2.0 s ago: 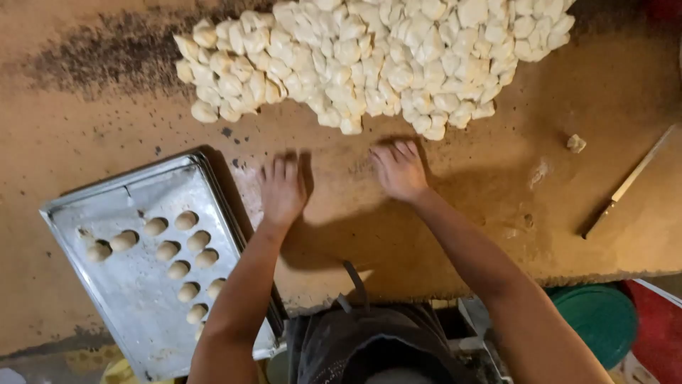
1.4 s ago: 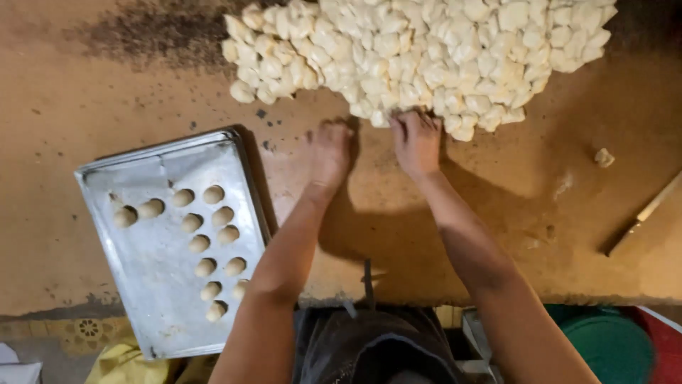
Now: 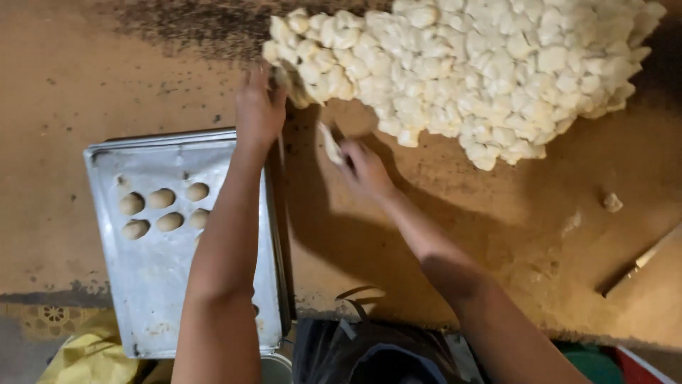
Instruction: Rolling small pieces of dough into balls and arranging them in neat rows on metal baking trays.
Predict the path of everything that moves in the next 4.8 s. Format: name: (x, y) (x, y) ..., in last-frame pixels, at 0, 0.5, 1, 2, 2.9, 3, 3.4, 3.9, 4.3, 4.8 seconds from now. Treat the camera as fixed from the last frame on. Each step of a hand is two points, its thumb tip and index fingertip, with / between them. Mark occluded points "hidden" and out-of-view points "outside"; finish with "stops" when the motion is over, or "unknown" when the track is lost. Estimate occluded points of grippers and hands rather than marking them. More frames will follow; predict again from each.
small dough ball: (279, 77) hidden hidden hidden (144, 257) stops
small dough ball: (331, 145) hidden hidden hidden (179, 249) stops
left hand: (283, 85)/(265, 58) (356, 247)/(346, 237) (338, 204)/(335, 197) (366, 152)/(353, 151) (149, 273)/(112, 266) (164, 261)/(139, 252) (296, 62)/(299, 49) (358, 231)/(348, 225) (345, 210)/(342, 204) (355, 166)/(350, 159)
right hand: (339, 163)/(341, 152) (427, 270)/(442, 260) (411, 216)/(412, 212) (378, 154)/(386, 147) (252, 136)/(252, 132) (295, 52)/(306, 34) (378, 210)/(384, 191) (435, 241)/(442, 237) (434, 227)/(436, 222) (441, 169)/(443, 162)

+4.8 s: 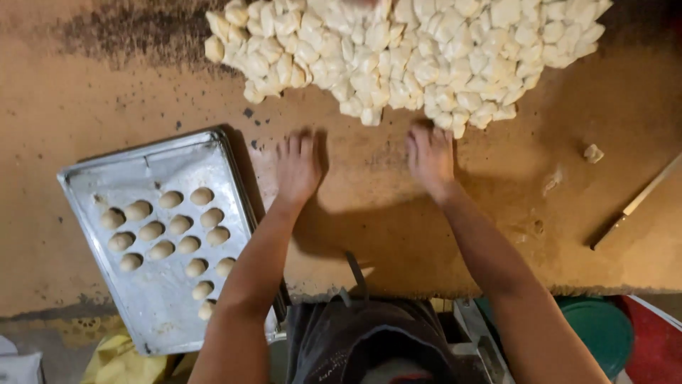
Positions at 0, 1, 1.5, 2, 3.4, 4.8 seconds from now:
small dough ball: hidden hidden hidden hidden (308, 182) (153, 306)
small dough ball: hidden hidden hidden (427, 254) (413, 176) (183, 301)
left hand: (320, 146)/(314, 140) (150, 290)/(128, 282) (240, 166)/(238, 166) (311, 194)/(300, 190) (317, 197)/(321, 186) (273, 95)/(258, 82)
right hand: (408, 136)/(409, 130) (176, 294)/(160, 272) (274, 24)/(267, 2) (424, 259)/(430, 268) (407, 182)/(406, 165) (371, 253)/(374, 238)

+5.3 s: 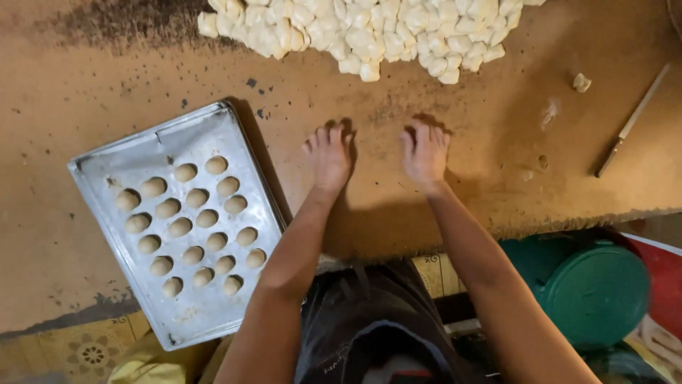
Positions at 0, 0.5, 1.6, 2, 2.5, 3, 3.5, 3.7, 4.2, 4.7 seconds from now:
metal baking tray: (186, 224) (186, 224) (186, 224) (203, 226) (154, 247) outside outside hidden hidden hidden
small dough ball: (137, 223) (137, 223) (137, 223) (137, 223) (78, 255) outside hidden hidden hidden hidden
small dough ball: (167, 208) (167, 208) (167, 208) (167, 208) (101, 230) outside hidden hidden hidden hidden
small dough ball: (149, 243) (149, 243) (149, 243) (149, 243) (96, 272) outside hidden hidden hidden hidden
small dough ball: (180, 226) (180, 226) (180, 226) (180, 226) (120, 245) outside hidden hidden hidden hidden
small dough ball: (161, 266) (161, 266) (161, 266) (161, 266) (115, 289) outside hidden hidden hidden hidden
small dough ball: (193, 255) (193, 255) (193, 255) (193, 255) (143, 268) outside hidden hidden hidden hidden
small dough ball: (173, 286) (173, 286) (173, 286) (173, 286) (133, 308) outside hidden hidden hidden hidden
small dough ball: (204, 276) (204, 276) (204, 276) (204, 276) (159, 287) outside hidden hidden hidden hidden
small dough ball: hidden hidden (184, 302) (189, 301) (165, 312) hidden hidden hidden hidden hidden
small dough ball: hidden hidden (218, 297) (220, 290) (188, 297) hidden hidden hidden hidden hidden
small dough ball: hidden hidden hidden hidden hidden hidden hidden hidden (224, 24) (297, 147)
small dough ball: hidden hidden hidden hidden hidden hidden hidden hidden (247, 8) (431, 164)
left hand: (350, 136)/(340, 129) (355, 119)/(355, 118) (180, 310)/(179, 309) (167, 329)/(161, 323) (143, 335)/(152, 329) (29, 355)/(36, 345) outside (213, 118)/(199, 100) (239, 29)/(220, 17) (305, 152)/(292, 141)
right hand: (404, 134)/(413, 128) (386, 114)/(389, 106) (196, 315)/(193, 312) (294, 255)/(298, 241) (237, 265)/(232, 244) (139, 302)/(115, 284) (336, 165)/(335, 154) (320, 130)/(322, 121) (326, 125)/(324, 118) (409, 158)/(421, 150)

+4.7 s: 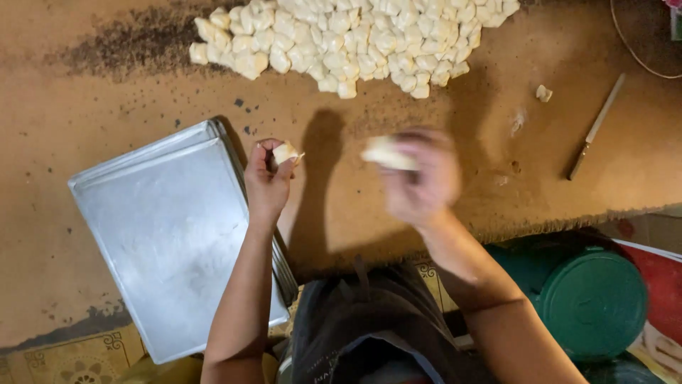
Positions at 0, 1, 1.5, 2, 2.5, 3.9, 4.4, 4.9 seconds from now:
small dough ball: (285, 154) hidden hidden (272, 180) (164, 182) stops
small dough ball: (396, 158) hidden hidden (329, 141) (192, 169) stops
small dough ball: (375, 151) (324, 112) stops
left hand: (292, 159)/(281, 148) (324, 172)/(316, 176) (287, 138)/(280, 135) (275, 183)/(273, 177) (202, 218)/(156, 208) (338, 155)/(329, 155) (325, 158)/(320, 153) (303, 161)/(300, 151)
right hand: (381, 156)/(390, 148) (379, 150)/(382, 154) (370, 110)/(373, 106) (329, 149)/(323, 135) (220, 166)/(226, 147) (371, 130)/(376, 120) (367, 148)/(366, 144) (374, 137)/(368, 124)

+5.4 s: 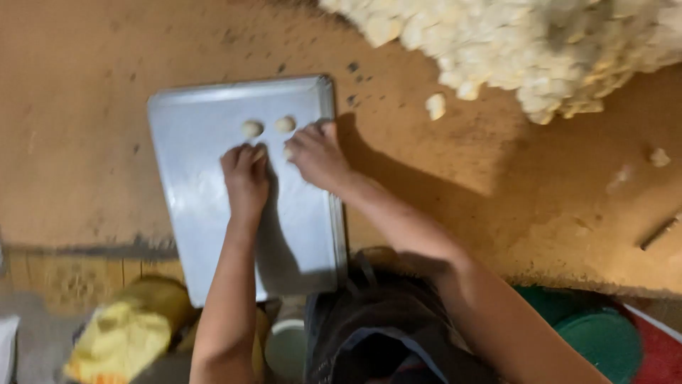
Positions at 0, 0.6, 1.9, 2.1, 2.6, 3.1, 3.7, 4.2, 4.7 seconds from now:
small dough ball: hidden (465, 67) hidden hidden hidden (275, 177) (265, 178) stops
small dough ball: (435, 106) (435, 158) hidden hidden hidden (309, 174) (300, 178) stops
small dough ball: hidden hidden (452, 74) (452, 74) (452, 74) (452, 74) (452, 74) (415, 176) hidden
small dough ball: hidden hidden hidden hidden hidden hidden (527, 23) (497, 233) hidden
left hand: (262, 155)/(258, 151) (461, 53)/(461, 56) (418, 150)/(414, 145) (429, 107)/(422, 98) (420, 99)/(411, 103) (285, 179)/(276, 178) (417, 133)/(416, 118) (422, 185)/(419, 169) (425, 174)/(424, 167)
right hand: (290, 156)/(288, 148) (437, 163)/(439, 154) (488, 144)/(486, 135) (489, 105)/(494, 94) (473, 103)/(485, 100) (311, 177)/(312, 171) (522, 30)/(528, 30) (494, 231)/(506, 231) (481, 175)/(480, 168)

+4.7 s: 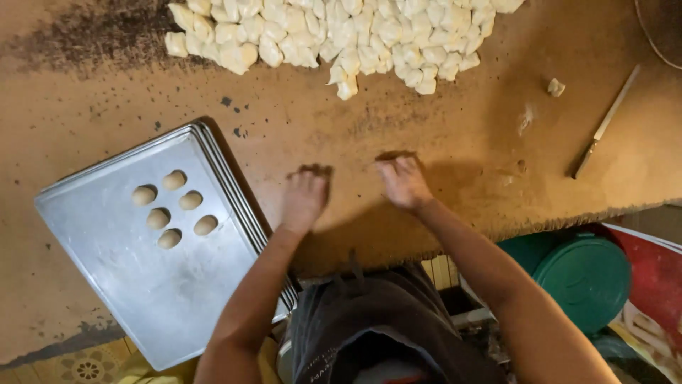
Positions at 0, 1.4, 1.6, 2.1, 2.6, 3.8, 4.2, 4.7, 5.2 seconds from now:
small dough ball: hidden hidden hidden hidden hidden hidden hidden (294, 193) (208, 293)
small dough ball: hidden hidden hidden hidden (338, 71) hidden hidden (382, 144) (235, 289)
left hand: (330, 180)/(327, 174) (184, 264)/(176, 261) (163, 227)/(143, 220) (184, 242)/(169, 238) (245, 192)/(232, 183) (325, 185)/(321, 180) (313, 166)/(308, 161) (299, 201)/(299, 187) (215, 293)/(201, 288)
right hand: (383, 163)/(381, 156) (215, 263)/(207, 252) (193, 214)/(190, 202) (201, 237)/(193, 230) (342, 75)/(331, 59) (383, 174)/(384, 172) (380, 128)/(379, 126) (379, 154)/(373, 137) (244, 289)/(236, 276)

